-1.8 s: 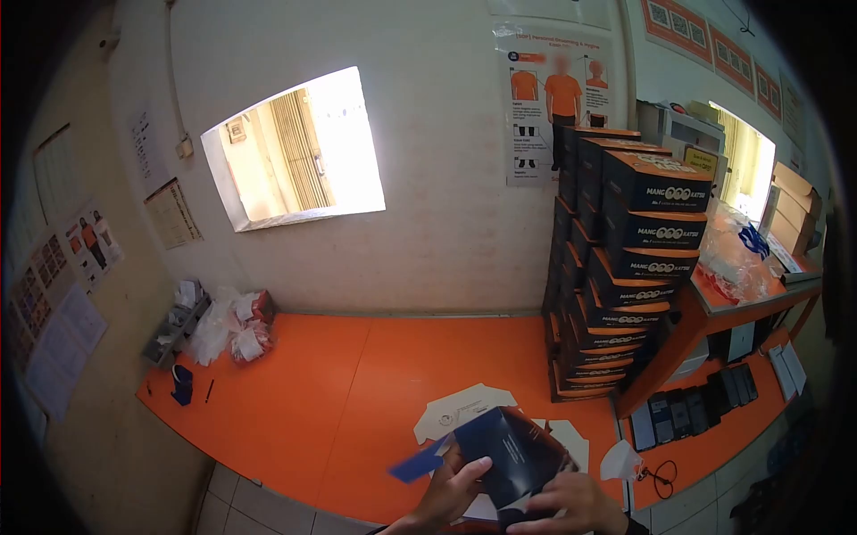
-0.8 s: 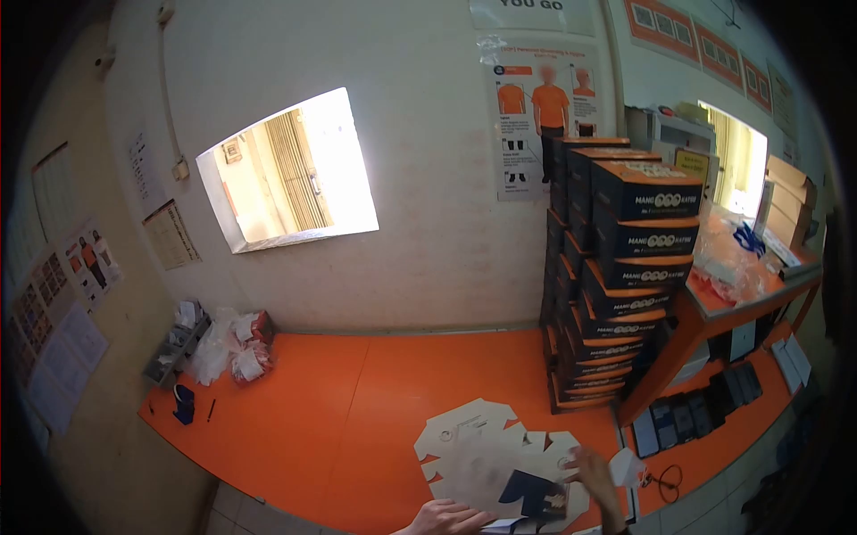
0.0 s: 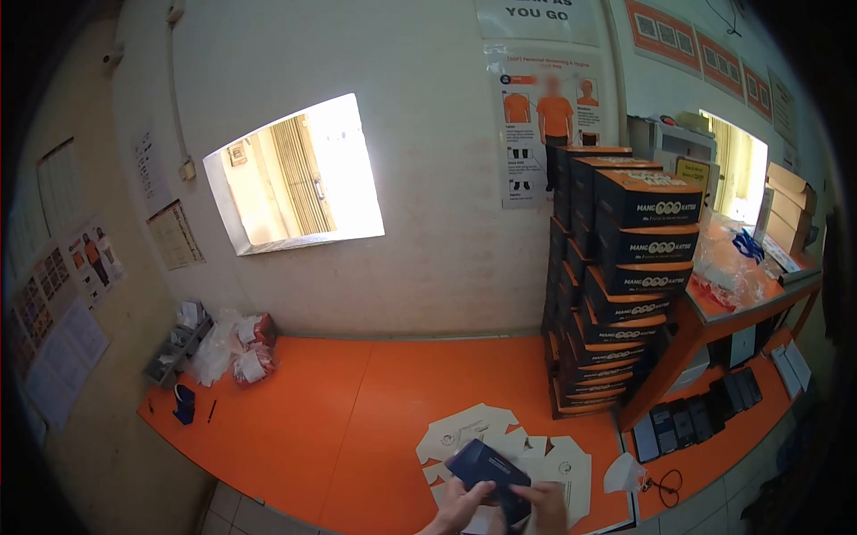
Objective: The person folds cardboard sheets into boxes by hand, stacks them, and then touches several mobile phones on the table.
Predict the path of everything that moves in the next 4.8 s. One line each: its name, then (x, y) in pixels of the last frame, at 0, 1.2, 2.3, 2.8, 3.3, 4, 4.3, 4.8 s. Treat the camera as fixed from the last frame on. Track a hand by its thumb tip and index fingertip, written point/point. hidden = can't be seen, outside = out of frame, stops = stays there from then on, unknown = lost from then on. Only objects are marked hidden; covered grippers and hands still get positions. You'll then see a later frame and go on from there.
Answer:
orange and navy cardboard box: (493, 479) (523, 506) (500, 478) (534, 478) (525, 503) (516, 477) (554, 455) (597, 423)
left hand: (485, 481)/(483, 465) (485, 527)/(526, 469) (479, 465)/(509, 469) (505, 502)/(514, 494) (524, 525)/(518, 482) (489, 493)/(473, 465) (527, 493)/(511, 462) (461, 507)/(429, 474)
right hand: (503, 530)/(527, 485) (596, 477)/(564, 459) (524, 507)/(525, 492) (541, 468)/(549, 441) (520, 509)/(539, 473) (536, 505)/(579, 460) (544, 493)/(557, 455) (592, 454)/(591, 439)

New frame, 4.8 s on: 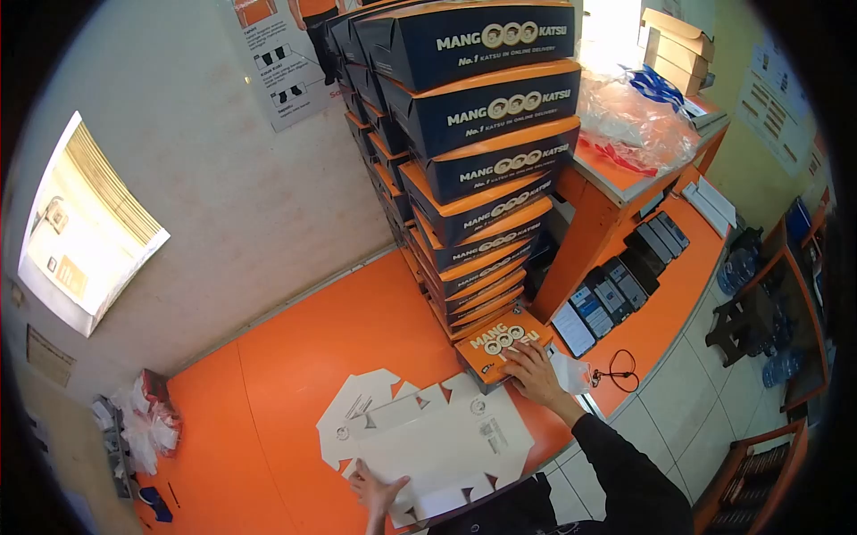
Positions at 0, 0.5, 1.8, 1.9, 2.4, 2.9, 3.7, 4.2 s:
orange and navy cardboard box: (439, 448) (414, 463) outside outside outside (365, 522) outside (331, 508)
left hand: (407, 482)/(356, 462) (383, 492)/(338, 469) outside outside outside/(305, 528) outside outside (351, 533)/(343, 524)
right hand: (515, 380)/(504, 369) (436, 512)/(420, 492) outside outside outside (400, 506)/(397, 485) outside outside

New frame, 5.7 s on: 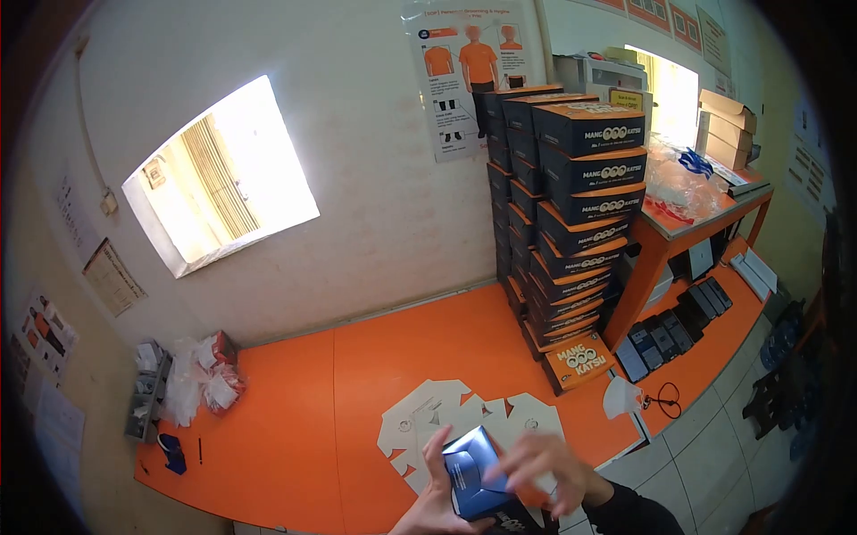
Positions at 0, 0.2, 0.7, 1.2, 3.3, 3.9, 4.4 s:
orange and navy cardboard box: (489, 484) (484, 485) (472, 442) (498, 464) (587, 348) stops
orange and navy cardboard box: (502, 428) (502, 428) (502, 428) (502, 428) (502, 428) (485, 457) (488, 473)
left hand: (495, 523)/(458, 430) (471, 477)/(423, 419) (436, 449)/(485, 441) (502, 485)/(480, 448) unknown
right hand: (537, 504)/(510, 489) (510, 496)/(477, 488) (494, 472)/(501, 440) (484, 470)/(492, 443) unknown

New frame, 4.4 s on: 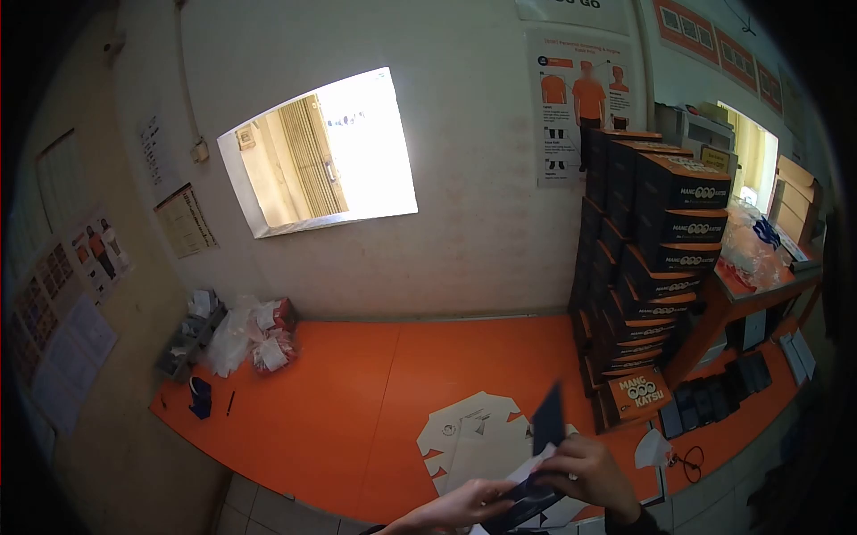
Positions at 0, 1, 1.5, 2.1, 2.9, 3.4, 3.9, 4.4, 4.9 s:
orange and navy cardboard box: (533, 484) (465, 443) (440, 464) (518, 473) (488, 448) (448, 446) (448, 443) (458, 456) (530, 474)
left hand: (506, 512)/(513, 505) (479, 449)/(466, 430) (518, 464)/(505, 432) (483, 524)/(497, 506) (479, 466)/(478, 448) (476, 459)/(473, 441) (472, 451)/(463, 432) (502, 465)/(501, 447) outside/(522, 487)
right hand: (542, 486)/(541, 475) (564, 463)/(574, 460) (530, 467)/(533, 463) (579, 432)/(569, 433) (535, 487)/(554, 461) (533, 448)/(543, 425) (521, 458)/(525, 442) (523, 472)/(527, 466) (575, 488)/(583, 468)

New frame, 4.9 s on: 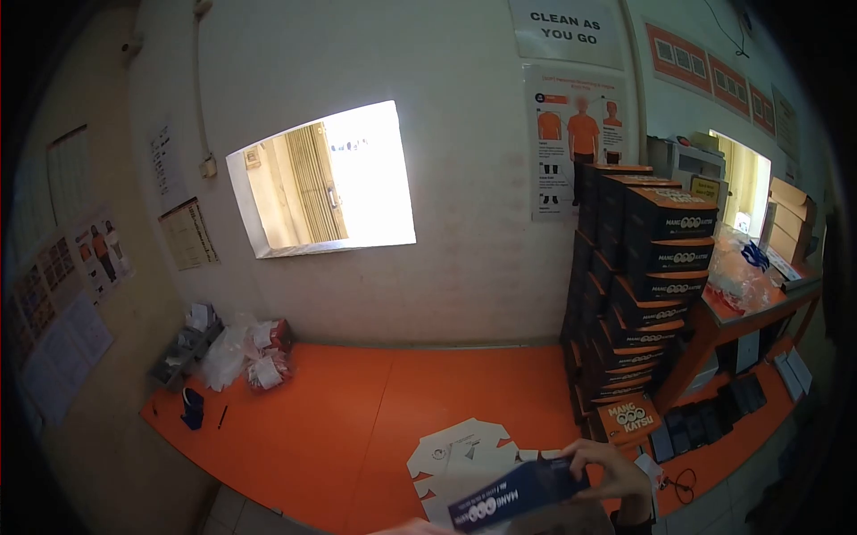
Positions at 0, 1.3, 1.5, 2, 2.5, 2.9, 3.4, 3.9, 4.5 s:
orange and navy cardboard box: (516, 492) (469, 485) (490, 472) (523, 481) (523, 507) (512, 501) (537, 457) (641, 396) (637, 403)
left hand: outside/(507, 503) (429, 460)/(465, 456) (478, 474)/(503, 472) (475, 501)/(491, 485) (520, 525)/(515, 486) (508, 522)/(478, 477) (483, 482)/(457, 464) (506, 503)/(503, 484) (509, 507)/(509, 491)
right hand: (560, 505)/(568, 486) (510, 534)/(502, 518) (517, 506)/(527, 486) (523, 481)/(540, 446) (519, 516)/(528, 484) outside/(539, 495) (537, 507)/(569, 461) (623, 438)/(625, 414) (487, 521)/(481, 510)

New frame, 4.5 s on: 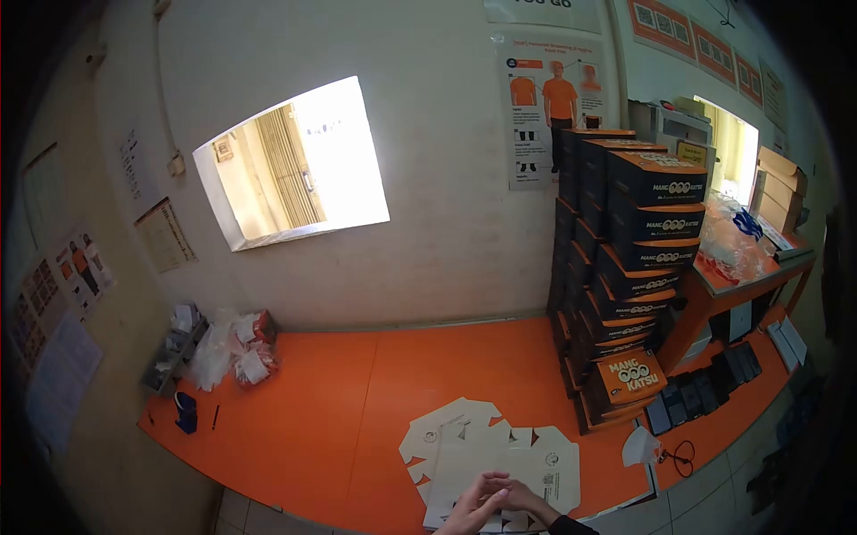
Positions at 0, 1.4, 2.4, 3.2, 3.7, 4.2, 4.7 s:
orange and navy cardboard box: (502, 471) (439, 463) (500, 492) (439, 470) (431, 476) (492, 517) (492, 497)
left hand: (501, 494)/(501, 478) (467, 476)/(428, 450) (481, 520)/(482, 507) (446, 472)/(443, 454) (466, 479)/(463, 461) outside/(456, 474) (473, 534)/(475, 463)
right hand: (484, 503)/(478, 493) (530, 456)/(539, 449) (521, 487)/(513, 481) (519, 466)/(520, 462) (492, 498)/(494, 487) (532, 521)/(534, 504) (531, 505)/(516, 491)

